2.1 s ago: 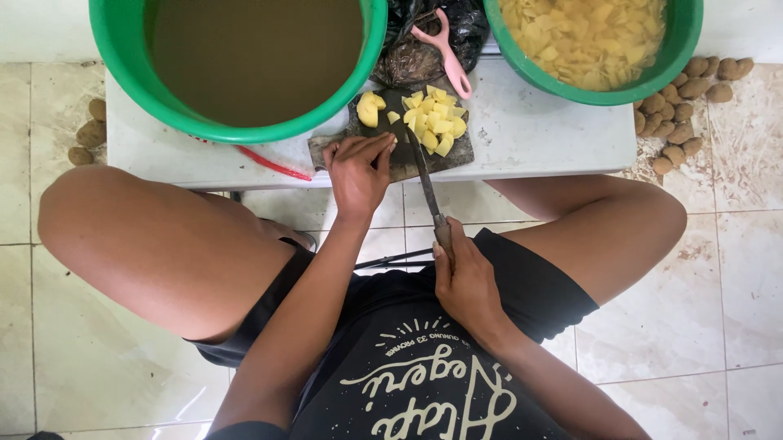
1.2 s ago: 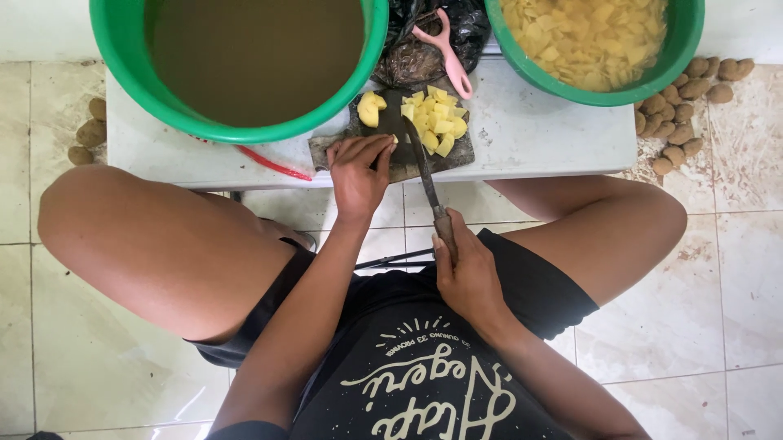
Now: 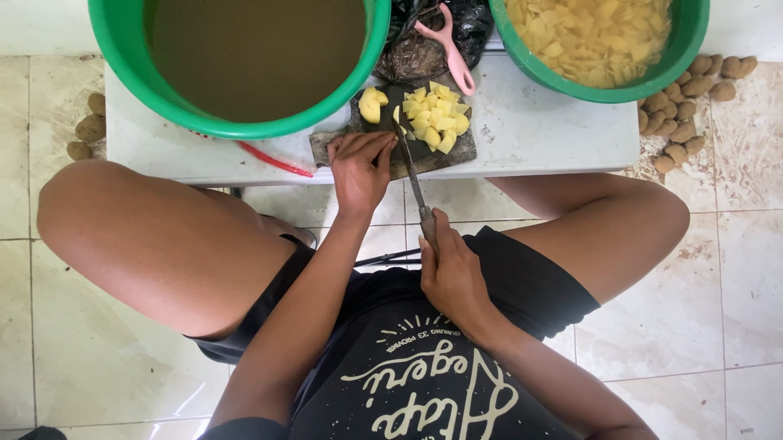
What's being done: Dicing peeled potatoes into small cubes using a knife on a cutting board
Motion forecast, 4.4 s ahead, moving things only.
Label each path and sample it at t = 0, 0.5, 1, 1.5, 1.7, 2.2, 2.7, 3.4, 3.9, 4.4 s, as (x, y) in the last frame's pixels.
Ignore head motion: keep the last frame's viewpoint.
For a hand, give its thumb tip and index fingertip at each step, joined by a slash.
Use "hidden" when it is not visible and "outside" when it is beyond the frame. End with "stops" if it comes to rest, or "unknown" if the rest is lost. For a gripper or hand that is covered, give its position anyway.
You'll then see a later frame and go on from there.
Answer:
kitchen knife with wooden handle: (420, 198) (436, 196) (429, 186) (427, 187) (433, 186) (440, 182) (431, 184) (417, 190) (413, 188) (430, 198)
right hand: (421, 241)/(433, 208) (440, 247)/(451, 215) (434, 228)/(444, 200) (433, 228)/(441, 196) (446, 220)/(451, 189) (451, 225)/(458, 192) (438, 229)/(448, 199) (421, 236)/(433, 207) (416, 230)/(428, 199) (434, 244)/(444, 213)

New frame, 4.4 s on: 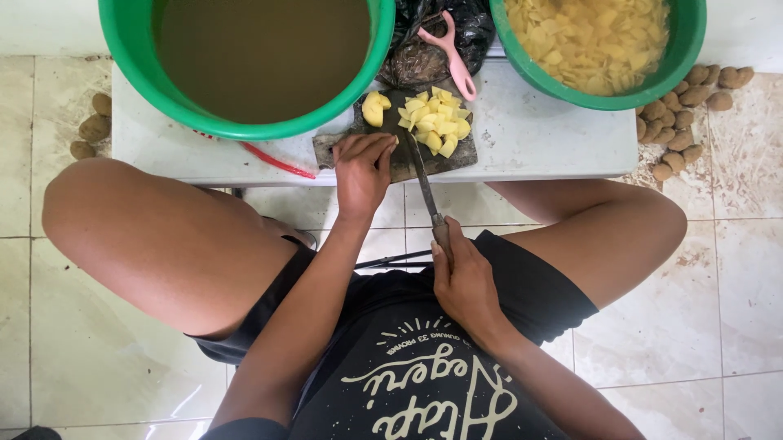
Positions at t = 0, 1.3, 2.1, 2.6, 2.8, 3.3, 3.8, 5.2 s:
kitchen knife with wooden handle: (431, 200) (417, 200) (424, 204) (420, 205) (432, 205) (428, 200) (429, 191) (506, 177)
left hand: (392, 144)/(395, 141) (390, 145)/(394, 141) (390, 144)/(392, 141) (390, 142)/(392, 140) (392, 141)/(393, 140) (367, 148)/(381, 137) (363, 150)/(380, 137) (422, 141)/(421, 120)
right hand: (434, 247)/(445, 216) (419, 242)/(429, 213) (431, 255)/(440, 224) (426, 251)/(436, 221) (440, 255)/(449, 223) (436, 248)/(444, 217) (434, 233)/(444, 205) (520, 231)/(526, 196)

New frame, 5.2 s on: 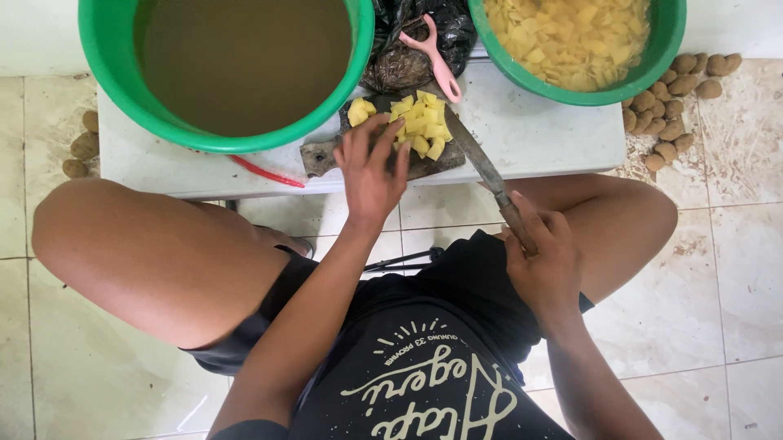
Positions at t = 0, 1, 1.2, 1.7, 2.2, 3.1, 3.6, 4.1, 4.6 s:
kitchen knife with wooden handle: (492, 177) (441, 205) (430, 211) (424, 201) (414, 203) (406, 195) (401, 188) (419, 212) (416, 209)
thick peeled potato wedge: (357, 115) (359, 134) (357, 149) (374, 150) stops
left hand: (407, 144)/(405, 124) (359, 146)/(359, 127) (351, 161)/(352, 146) (377, 161)/(378, 150) (382, 152)/(382, 154) stops
right hand: (509, 230)/(512, 195) (451, 247)/(458, 212) (440, 252)/(447, 219) (434, 245)/(442, 218) (423, 250)/(431, 219) (412, 246)/(420, 216) (405, 231)/(414, 201) (427, 260)/(434, 226) (424, 255)/(430, 223)

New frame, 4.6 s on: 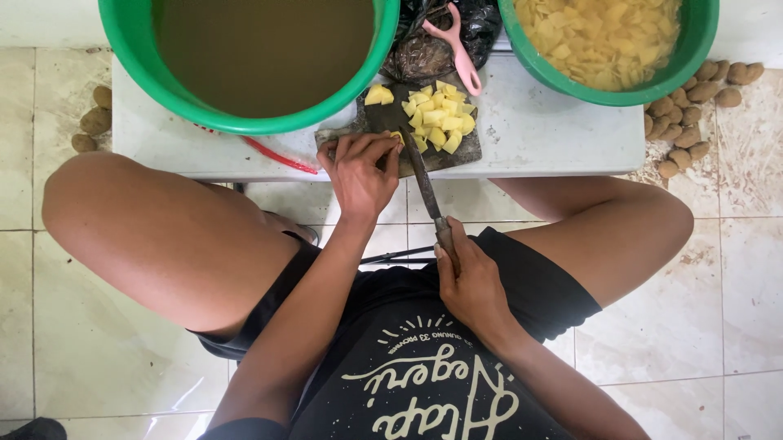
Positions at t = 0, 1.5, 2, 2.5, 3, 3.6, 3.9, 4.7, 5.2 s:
kitchen knife with wooden handle: (432, 203) (431, 203) (428, 202) (412, 181) (431, 197) (426, 197) (423, 196) (425, 201) (430, 193)
right hand: (438, 250)/(445, 217) (436, 251)/(445, 219) (433, 253)/(442, 222) (417, 227)/(428, 197) (436, 243)/(445, 213) (431, 246)/(442, 214) (428, 246)/(438, 213) (429, 242)/(439, 211) (435, 242)/(445, 211)

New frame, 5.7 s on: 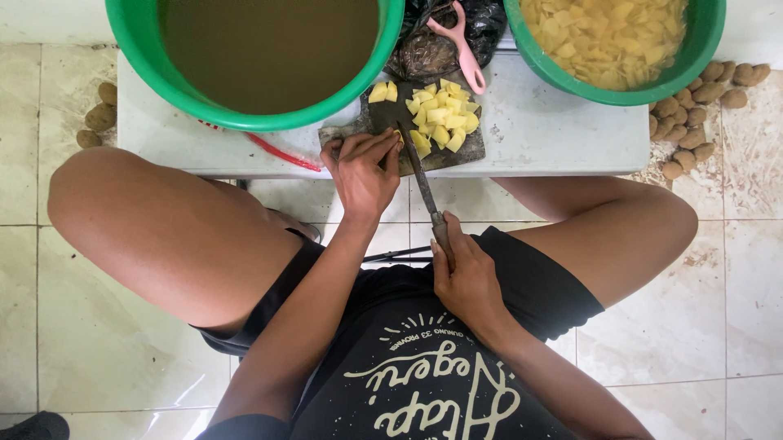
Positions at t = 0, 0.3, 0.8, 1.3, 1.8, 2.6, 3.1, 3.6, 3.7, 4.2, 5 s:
right hand: (433, 244)/(443, 213) (431, 246)/(440, 215) (424, 239)/(435, 207) (439, 245)/(448, 213) (434, 255)/(442, 221) (419, 230)/(429, 198) (439, 240)/(449, 210) (433, 244)/(444, 212) (431, 246)/(441, 216) (420, 233)/(429, 200) (433, 248)/(443, 217)

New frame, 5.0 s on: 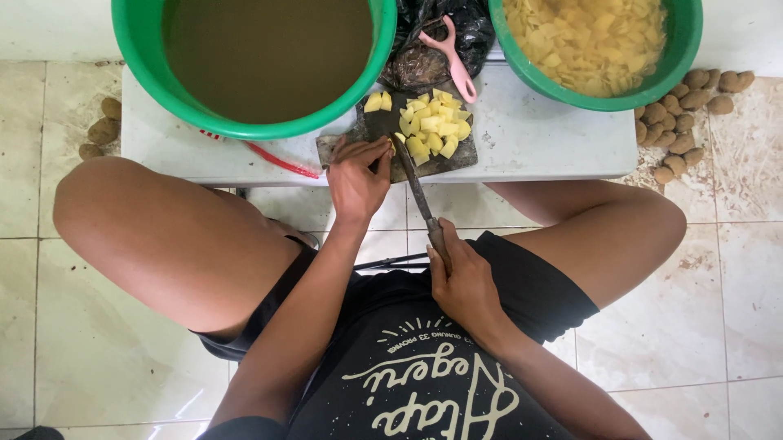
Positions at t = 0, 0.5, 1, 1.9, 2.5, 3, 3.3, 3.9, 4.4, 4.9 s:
right hand: (428, 249)/(438, 219) (429, 253)/(437, 221) (415, 240)/(425, 211) (428, 255)/(436, 222) (415, 242)/(425, 212) (430, 253)/(440, 229) (432, 250)/(441, 218) (428, 239)/(436, 209) (425, 248)/(434, 215) (424, 250)/(431, 218)

